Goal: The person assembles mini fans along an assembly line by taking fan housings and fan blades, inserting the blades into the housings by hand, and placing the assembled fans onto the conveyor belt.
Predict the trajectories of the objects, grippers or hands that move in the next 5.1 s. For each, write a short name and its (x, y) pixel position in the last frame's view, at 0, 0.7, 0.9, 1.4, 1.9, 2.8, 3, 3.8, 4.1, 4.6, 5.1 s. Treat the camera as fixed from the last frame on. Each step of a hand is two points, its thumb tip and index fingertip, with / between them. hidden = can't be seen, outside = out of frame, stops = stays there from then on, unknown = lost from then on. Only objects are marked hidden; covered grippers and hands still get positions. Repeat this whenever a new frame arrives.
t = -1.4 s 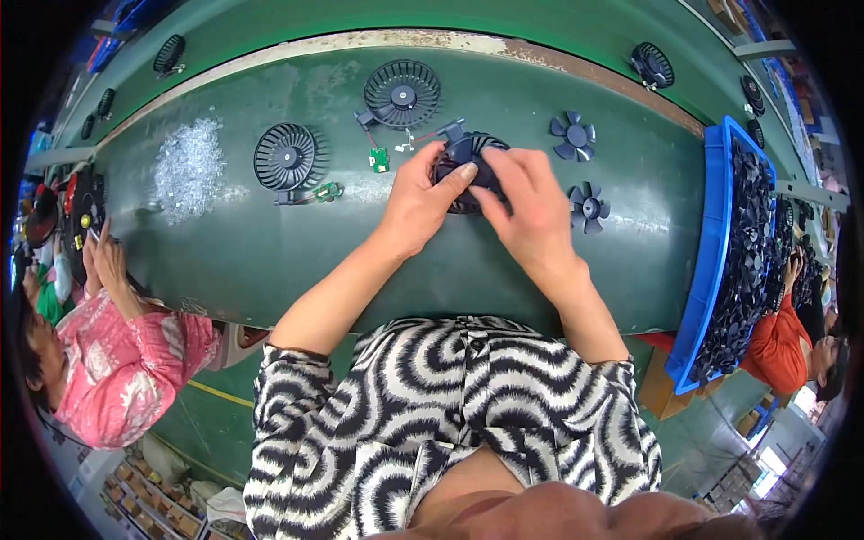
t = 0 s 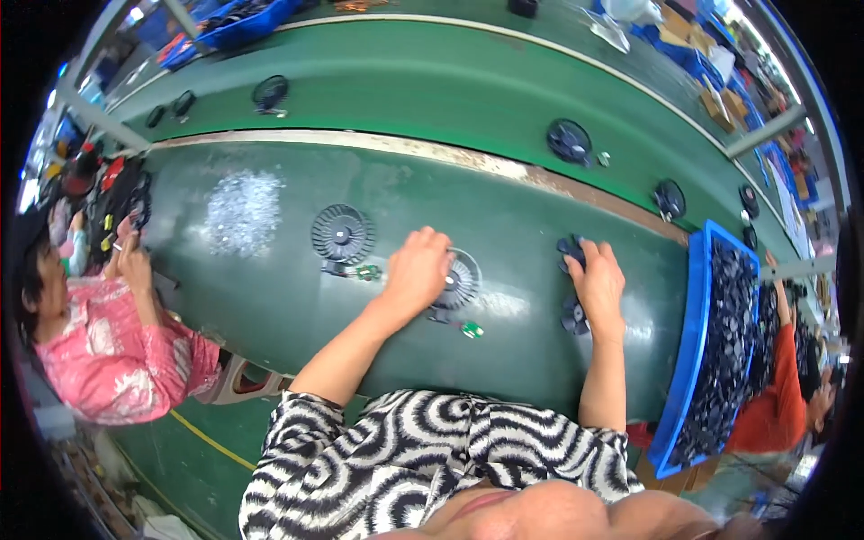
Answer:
black round fan housing: (450, 278) (475, 268) (490, 273) (475, 256) (476, 266) (480, 267) (479, 265) (636, 181) stops
black round fan housing: (270, 92) (270, 92) (270, 92) (270, 92) (270, 92) (270, 92) (270, 92) (270, 92) (270, 92) (380, 94) (503, 270)
dark plastic fan blade: (572, 252) (472, 274) (490, 273) (478, 253) (477, 264) (479, 264) (478, 262) (636, 181) stops
dark plastic fan blade: (576, 316) (576, 316) (576, 316) (576, 316) (576, 316) (576, 316) (576, 316) (574, 311) (525, 298) (518, 287) (534, 304)
left hand: (451, 256)/(444, 247) (474, 243)/(484, 254) (503, 262)/(497, 255) (500, 255)/(488, 239) (500, 265)/(493, 247) (489, 272)/(488, 255) (486, 271)/(484, 254) (474, 262)/(476, 251) (469, 209)/(460, 189) (358, 90)/(352, 99) (481, 249)/(480, 251)
right hand: (573, 263)/(584, 243) (487, 286)/(493, 261) (503, 279)/(508, 256) (502, 269)/(503, 241) (502, 278)/(500, 249) (496, 281)/(501, 254) (492, 279)/(499, 259) (570, 326)/(578, 301) (523, 311)/(530, 287) (510, 304)/(516, 283) (540, 305)/(535, 297)

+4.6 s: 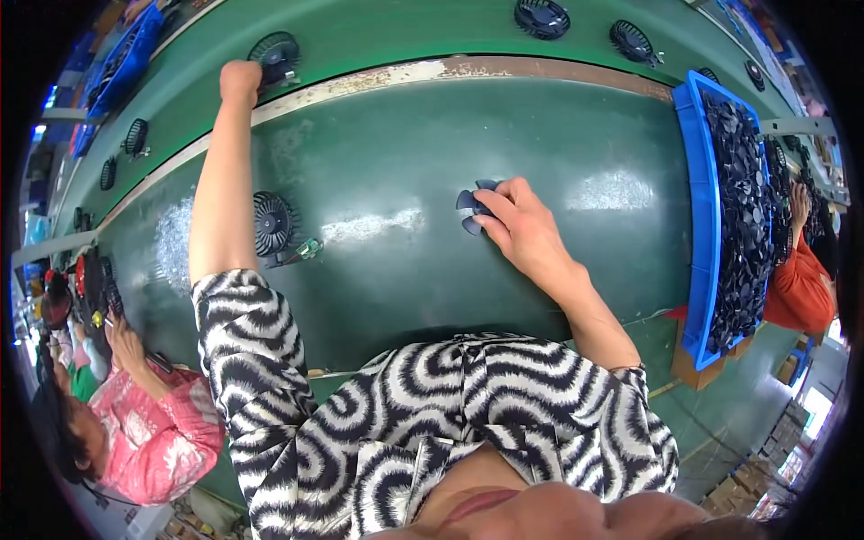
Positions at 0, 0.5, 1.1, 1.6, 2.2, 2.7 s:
black round fan housing: (274, 57) (435, 204) (411, 220) (430, 213) (422, 209) (442, 221)
dark plastic fan blade: (481, 207) (507, 218) (511, 231) (445, 206) (432, 200) (436, 216)
left hand: (257, 62)/(255, 73) (423, 176)/(429, 176) (439, 198)/(440, 180) (429, 188)/(444, 182) (440, 200)/(439, 186) (429, 216)/(420, 197)
right hand: (483, 223)/(483, 199) (520, 215)/(512, 206) (527, 239)/(523, 211) (456, 221)/(450, 190) (448, 216)/(443, 187) (444, 225)/(452, 195)

